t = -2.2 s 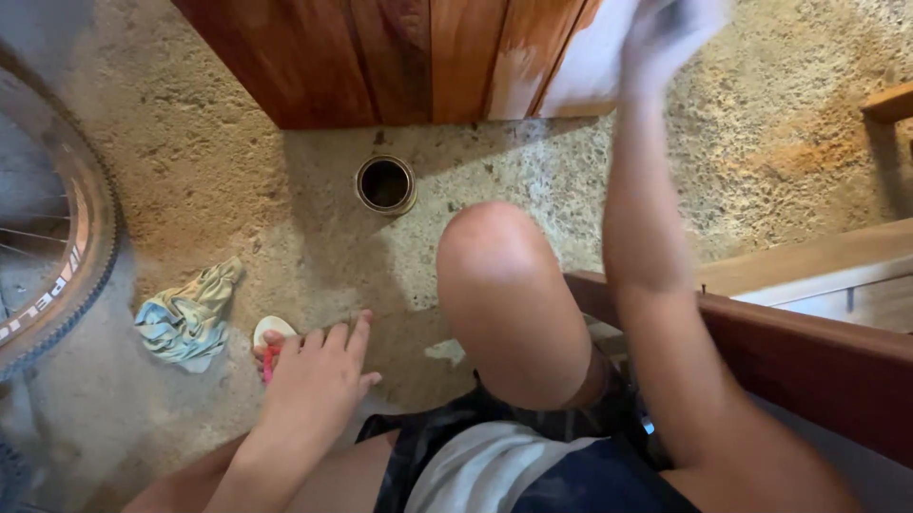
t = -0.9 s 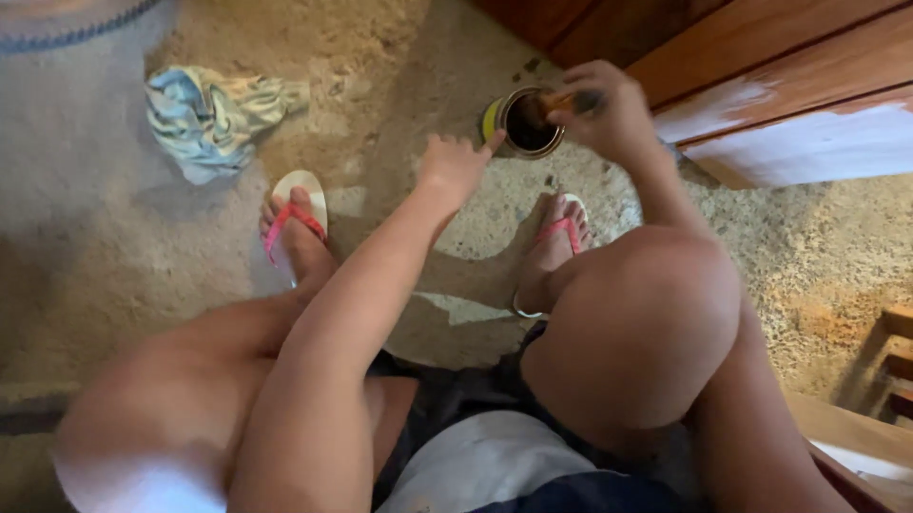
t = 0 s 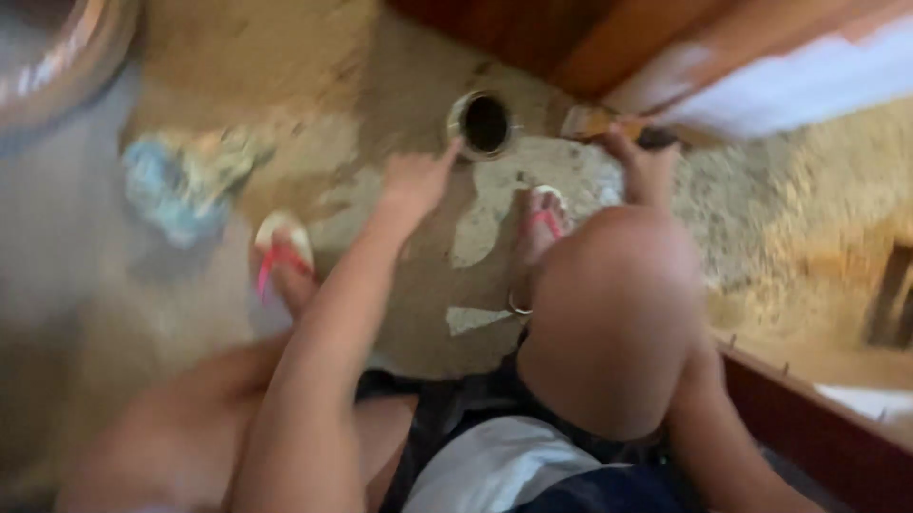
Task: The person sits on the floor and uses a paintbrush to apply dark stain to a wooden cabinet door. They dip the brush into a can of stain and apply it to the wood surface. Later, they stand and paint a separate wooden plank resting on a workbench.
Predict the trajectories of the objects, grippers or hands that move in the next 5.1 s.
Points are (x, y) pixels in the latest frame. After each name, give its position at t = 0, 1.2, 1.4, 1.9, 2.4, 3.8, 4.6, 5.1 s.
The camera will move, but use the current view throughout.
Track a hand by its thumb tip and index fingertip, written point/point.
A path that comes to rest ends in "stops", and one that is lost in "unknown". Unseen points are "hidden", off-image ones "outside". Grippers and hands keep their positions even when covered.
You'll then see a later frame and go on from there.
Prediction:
paintbrush with yellow and black handle: (616, 128) (605, 141) (622, 143) (612, 138) (643, 138) (651, 113) (727, 109) (662, 140)
left hand: (435, 177)/(453, 149) (419, 338)/(438, 275) (420, 343)/(437, 274) (444, 349)/(455, 273) (446, 346)/(463, 271) (444, 348)/(464, 274) (441, 348)/(458, 272) (442, 345)/(457, 269)
right hand: (604, 125)/(630, 117) (611, 145)/(616, 142) (622, 148)/(625, 147) (612, 139)/(618, 137) (637, 142)/(644, 143) (650, 122)/(642, 123) (707, 115)/(712, 110) (666, 136)/(663, 136)

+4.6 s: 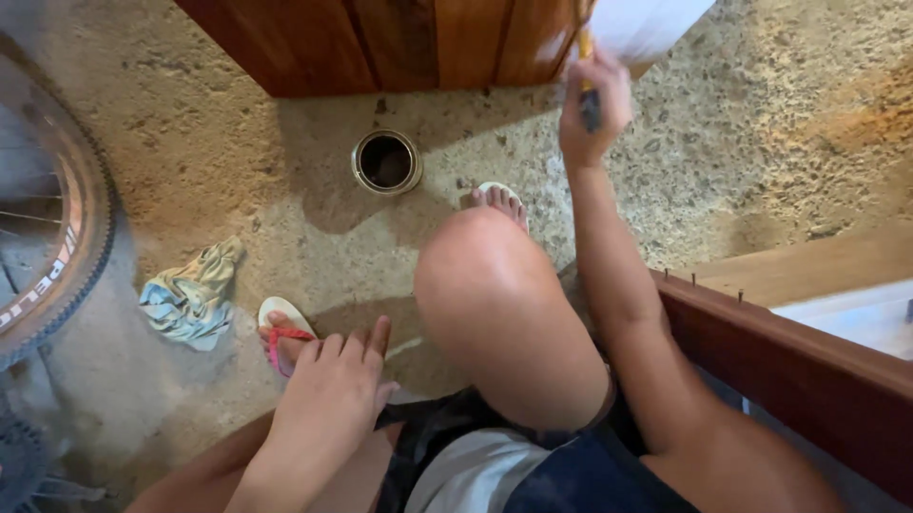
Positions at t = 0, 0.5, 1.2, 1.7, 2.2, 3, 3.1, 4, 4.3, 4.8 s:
paintbrush with yellow and black handle: (586, 60) (562, 106) (620, 39) (485, 56) (262, 83) (256, 105) (274, 112) (363, 142) (381, 134) (401, 118)
left hand: (394, 390)/(382, 318) (393, 387)/(379, 317) (390, 386)/(375, 316) (384, 364)/(379, 300) (469, 291)/(420, 192) (407, 350)/(375, 275) (391, 363)/(365, 300) (421, 404)/(421, 350) (422, 408)/(428, 359) (428, 399)/(430, 350)
right hand: (570, 74)/(573, 67) (564, 99)/(562, 101) (604, 66)/(612, 59) unknown

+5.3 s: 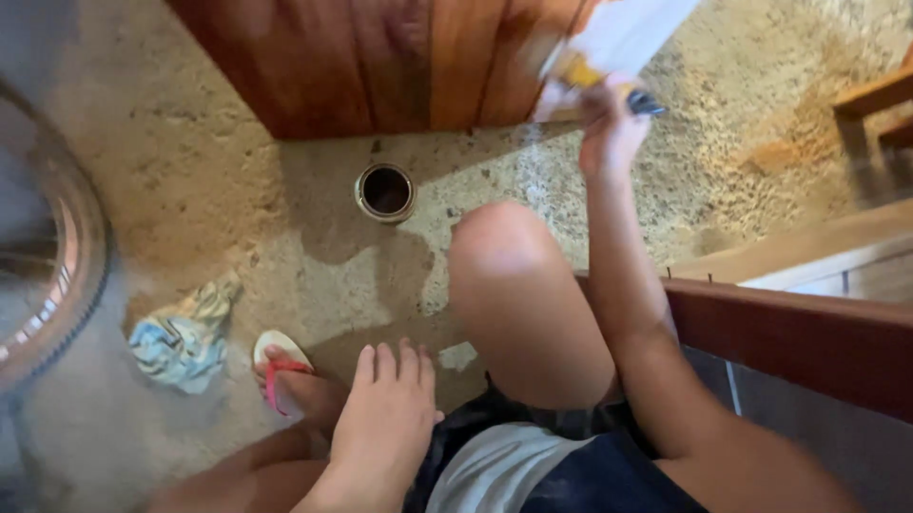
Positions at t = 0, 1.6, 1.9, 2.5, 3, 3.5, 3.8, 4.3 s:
paintbrush with yellow and black handle: (591, 78) (617, 74) (613, 98) (603, 118) (633, 63) outside (581, 101) (397, 157)
left hand: (438, 414)/(421, 347) (558, 417)/(562, 399) (764, 438)/(767, 397) (804, 414)/(751, 391) (674, 448)/(665, 391) (464, 423)/(473, 376) (485, 419)/(490, 379) (456, 395)/(456, 384)
right hand: (603, 82)/(619, 82) (641, 88)/(641, 101) (621, 93)/(630, 98) (609, 107)/(620, 110) (644, 60)/(650, 67) outside (596, 105)/(598, 106) (395, 152)/(397, 146)

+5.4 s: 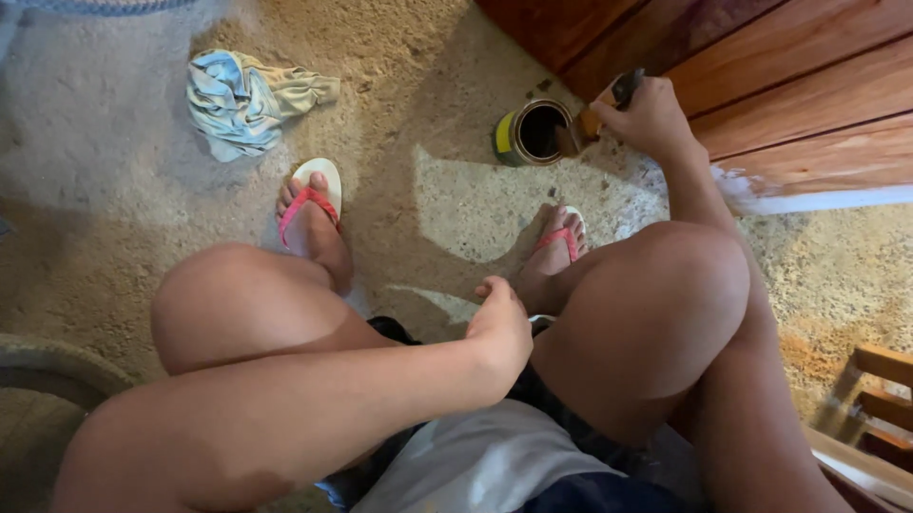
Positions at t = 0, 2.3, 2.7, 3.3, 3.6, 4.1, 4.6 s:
paintbrush with yellow and black handle: (596, 114) (833, 231) (838, 215) (844, 191) (795, 198) (721, 208) (607, 121)
left hand: (505, 333)/(502, 323) (441, 330)/(457, 302) (450, 320)/(459, 304) (452, 323)/(463, 306) (453, 339)/(472, 304) (452, 316)/(451, 285) (460, 164)/(490, 127)
right hand: (596, 99)/(622, 118) (853, 229)/(855, 239) unknown

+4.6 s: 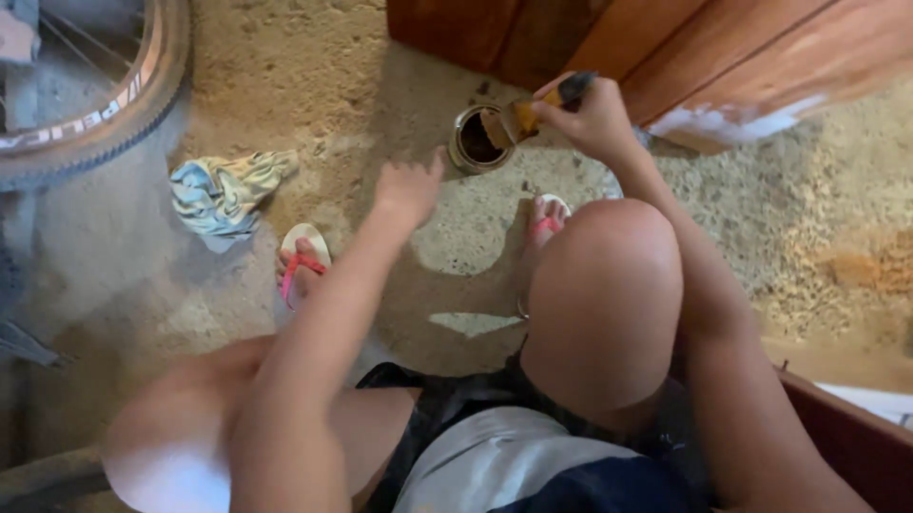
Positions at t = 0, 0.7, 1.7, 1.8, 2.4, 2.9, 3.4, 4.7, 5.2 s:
paintbrush with yellow and black handle: (535, 110) (503, 108) (600, 123) (628, 129) (676, 200) (680, 183) (674, 179) (760, 156) (779, 138)
left hand: (421, 190)/(440, 147) (444, 188)/(465, 159) (443, 208)/(458, 174) (440, 209)/(458, 167) (447, 222)/(448, 188) (359, 290)/(386, 247) (370, 290)/(392, 242) stops
right hand: (534, 104)/(538, 100) (490, 115)/(493, 108) (600, 121)/(623, 108) (632, 127)/(640, 122) (688, 202)/(680, 210) (688, 186)/(683, 193) (675, 176)/(678, 183) (764, 161)/(768, 163) (771, 150)/(783, 153)

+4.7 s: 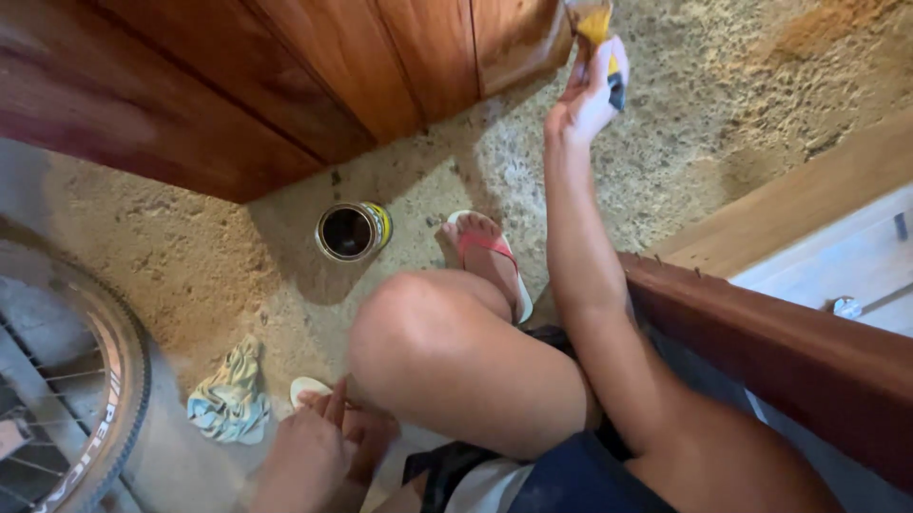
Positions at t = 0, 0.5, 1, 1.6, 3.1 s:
paintbrush with yellow and black handle: (601, 40) (597, 17) (559, 113) (559, 68) (409, 177)
left hand: (347, 432)/(341, 377) (342, 432)/(334, 379) (337, 422)/(330, 378) (341, 423)/(330, 373) (366, 434)/(339, 382)
right hand: (606, 44)/(616, 38) (597, 37)/(616, 23) (558, 95)/(567, 94) (568, 73)/(575, 69) (409, 170)/(413, 164)

